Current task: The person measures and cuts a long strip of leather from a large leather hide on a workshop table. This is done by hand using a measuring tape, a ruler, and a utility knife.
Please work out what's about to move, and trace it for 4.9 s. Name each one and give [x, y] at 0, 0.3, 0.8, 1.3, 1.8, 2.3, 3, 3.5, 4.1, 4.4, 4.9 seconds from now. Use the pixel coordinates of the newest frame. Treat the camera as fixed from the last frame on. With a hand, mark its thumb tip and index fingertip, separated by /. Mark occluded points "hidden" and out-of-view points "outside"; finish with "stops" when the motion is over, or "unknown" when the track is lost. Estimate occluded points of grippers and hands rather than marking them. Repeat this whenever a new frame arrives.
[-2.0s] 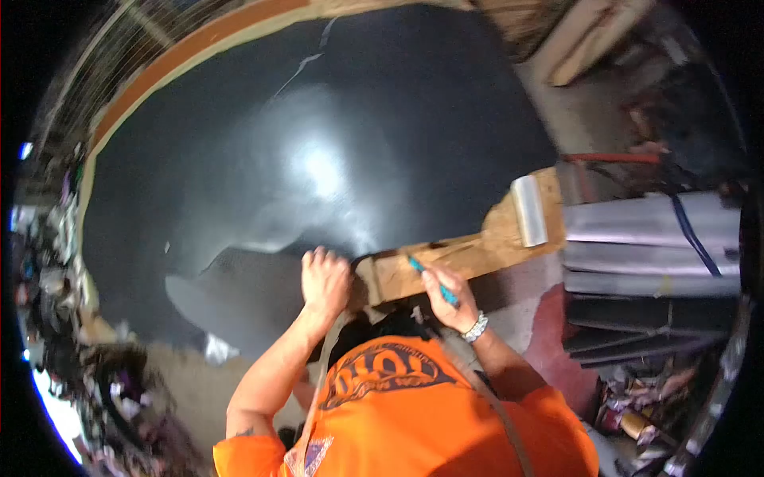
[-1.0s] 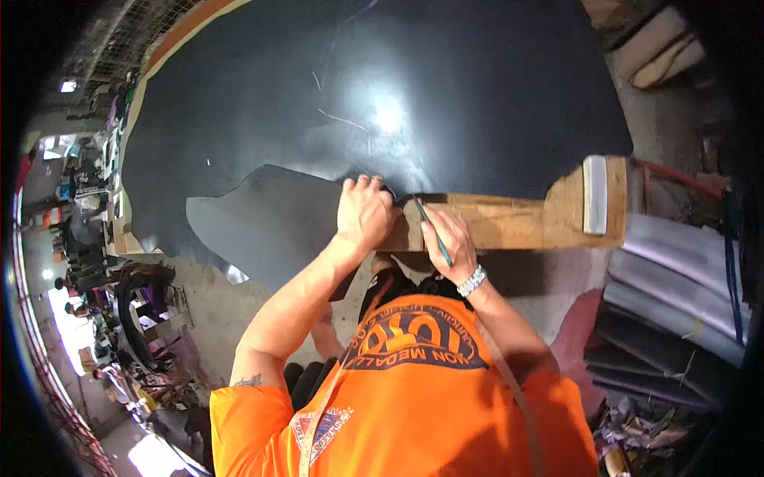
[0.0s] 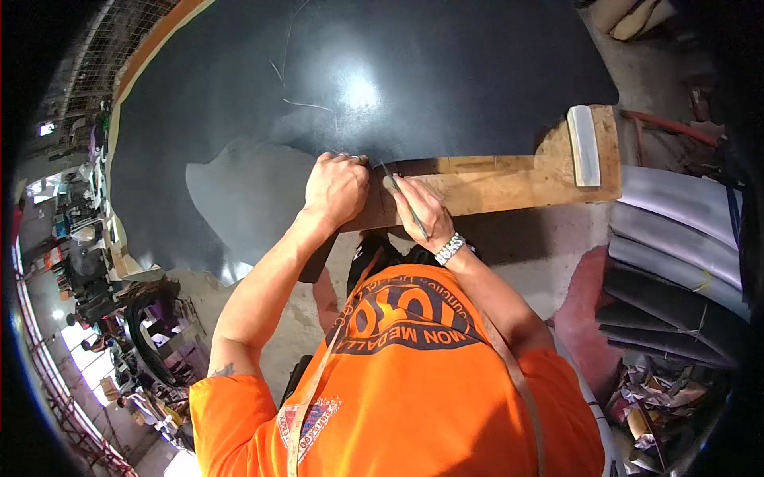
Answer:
teal utility knife: [406, 203] [404, 199] [389, 183] [386, 168] [366, 133] [348, 112] [303, 106] [316, 142] [318, 128] [284, 110] [280, 111]
large black leather hide: [340, 93] [346, 87] [328, 94] [316, 102] [289, 101] [273, 85] [193, 90] [245, 49] [267, 53] [257, 57] [239, 61]
left hand: [363, 184]/[357, 172] [359, 184]/[352, 174] [352, 184]/[347, 173] [346, 187]/[340, 181] [324, 188]/[308, 195] [284, 182]/[263, 195] [189, 179]/[166, 188] [183, 108]/[189, 82] [264, 102]/[247, 89] [257, 104]/[240, 96] [252, 100]/[241, 90]
right hand: [397, 193]/[397, 177] [396, 188]/[396, 178] [380, 171]/[382, 160] [374, 157]/[373, 144] [349, 124]/[347, 113] [332, 108]/[327, 101] [291, 100]/[291, 92] [311, 131]/[315, 125] [317, 116]/[317, 105] [282, 105]/[285, 91] [276, 103]/[280, 89]

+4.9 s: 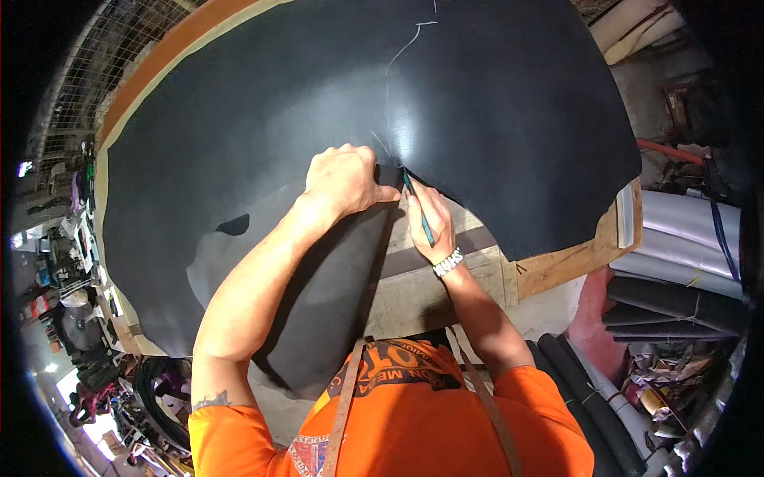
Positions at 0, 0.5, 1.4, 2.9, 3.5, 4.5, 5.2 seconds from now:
teal utility knife: [419, 209] [416, 211] [401, 182] [388, 109] [400, 124] [652, 315] [702, 241]
large black leather hide: [358, 131] [363, 127] [353, 126] [343, 122] [349, 116] [369, 115] [408, 121]
left hand: [392, 195]/[362, 174] [394, 196]/[374, 171] [373, 197]/[356, 176] [348, 198]/[329, 183] [345, 195]/[320, 176] [420, 219]/[424, 177] [525, 231]/[498, 229]
right hand: [412, 198]/[413, 179] [408, 196]/[412, 178] [394, 161]/[402, 147] [380, 106]/[393, 90] [397, 109]/[396, 99] [661, 318]/[654, 304] [708, 235]/[700, 225]

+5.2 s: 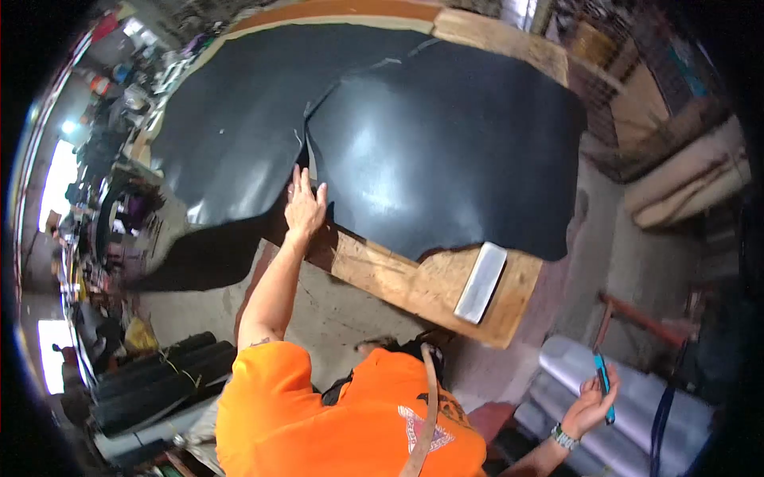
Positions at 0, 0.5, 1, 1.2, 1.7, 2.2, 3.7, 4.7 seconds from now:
teal utility knife: [604, 388] [650, 300] [684, 205] [683, 159] [634, 73] [515, 17] [452, 14] [455, 22]
large black leather hide: [346, 137] [346, 137] [346, 137] [346, 137] [346, 137] [346, 137] [346, 137] [409, 145]
left hand: [326, 187]/[307, 170] [382, 210]/[352, 207] [543, 230]/[514, 226] [539, 230]/[520, 224] [525, 208]/[515, 214] [530, 51]/[510, 49] [456, 48]/[440, 49] [456, 46]/[444, 48]
right hand: [619, 383]/[611, 365] [661, 295]/[648, 288] [689, 196]/[678, 192] [690, 151]/[677, 148] [635, 63]/[625, 67] [509, 12]/[505, 21] [450, 13]/[446, 17] [454, 25]/[446, 25]

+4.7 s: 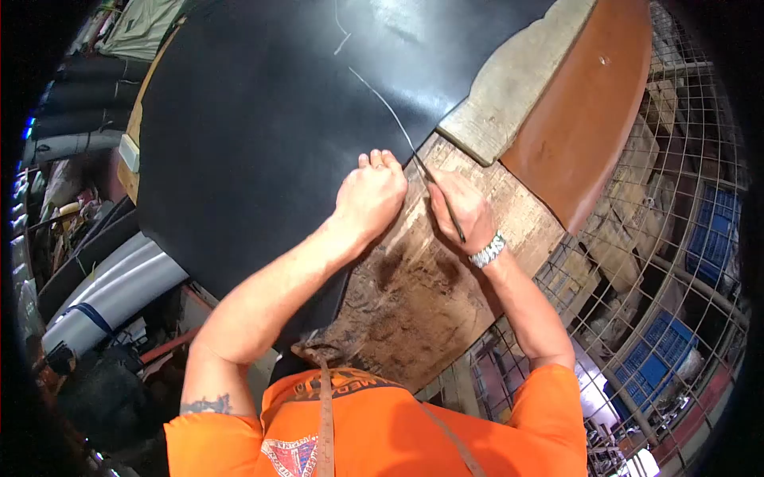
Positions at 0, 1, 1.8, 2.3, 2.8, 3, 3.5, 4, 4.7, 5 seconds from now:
teal utility knife: [444, 203] [401, 146] [355, 98] [333, 61] [319, 29] [315, 19] [309, 18] outside [438, 43] [498, 82]
large black leather hide: [322, 101] [318, 96] [307, 72] [303, 55] [294, 42] [289, 40] [289, 26] [280, 24] outside outside
smaller black leather piece: hidden hidden hidden hidden hidden hidden hidden hidden [192, 95] [183, 136]
left hand: [380, 179]/[380, 153] [362, 173]/[356, 167] [333, 167]/[327, 166] [316, 173]/[307, 169] [283, 177]/[270, 173] [266, 177]/[247, 181] [248, 162]/[226, 172] [240, 179]/[217, 184] [212, 223]/[205, 224] [246, 216]/[233, 223]
right hand: [432, 194]/[431, 172] [393, 138]/[394, 118] [361, 95]/[360, 74] [340, 55]/[342, 38] [329, 24]/[330, 14] [321, 13]/[326, 3] [318, 14]/[321, 3] outside outside [522, 81]/[495, 61]

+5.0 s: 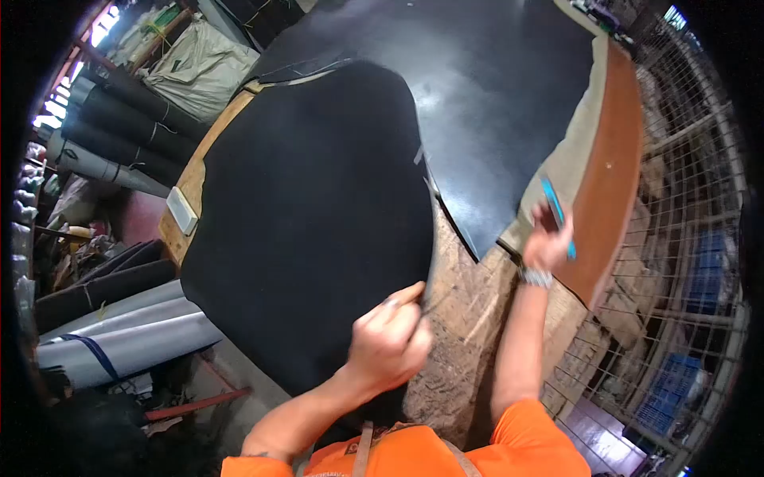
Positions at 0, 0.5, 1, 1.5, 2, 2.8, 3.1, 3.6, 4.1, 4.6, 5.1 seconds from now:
teal utility knife: [557, 217] [559, 323] [550, 342] stops
large black leather hide: [483, 83] [483, 83] [483, 83] [483, 83] [483, 83] [483, 83] [483, 83] [483, 83] [483, 83] [483, 83] [437, 77]
smaller black leather piece: [310, 227] [301, 286] [304, 269] [275, 296] [210, 355] [122, 131] [171, 64] outside outside [433, 23] [449, 24]
left hand: [425, 318]/[411, 322] [250, 371]/[231, 364] [190, 277]/[197, 272] [172, 286]/[180, 279] [125, 326]/[130, 317] [97, 148]/[104, 144] [129, 91]/[134, 90] [190, 6]/[195, 6] outside outside outside
right hand: [569, 213]/[552, 197] [552, 324]/[526, 315] [387, 376]/[431, 377] [403, 402]/[413, 406] outside unknown

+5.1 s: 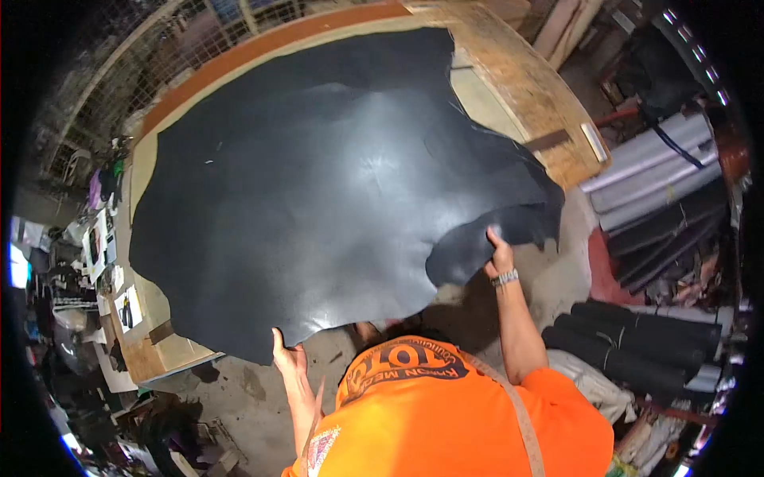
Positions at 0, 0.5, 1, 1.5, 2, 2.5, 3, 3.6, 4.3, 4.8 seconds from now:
teal utility knife: [424, 5] [424, 5] [424, 5] [424, 5] [424, 5] [424, 5] [424, 5] [424, 5] [426, 10] [497, 62]
large black leather hide: [382, 137] [306, 124] [320, 96] [326, 100] [314, 115] [330, 115] [345, 117] stops
smaller black leather piece: [298, 215] [274, 202] [272, 149] [267, 139] [258, 157] [266, 160] [290, 161] stops
left hand: [272, 330]/[275, 322] [290, 285]/[288, 285] [237, 213]/[234, 216] [222, 197]/[235, 210] [226, 209]/[231, 211] [271, 238]/[271, 238] [323, 267]/[332, 274] [459, 71]/[440, 60] [458, 74]/[439, 63] [456, 67]/[439, 61]
right hand: [488, 228]/[479, 223] [468, 114]/[469, 98] [427, 75]/[430, 74] [505, 47]/[507, 51] [402, 40]/[417, 32] [490, 89]/[494, 104] [501, 123]/[505, 135] [461, 21]/[458, 17] [427, 8]/[427, 6] [500, 63]/[503, 64]

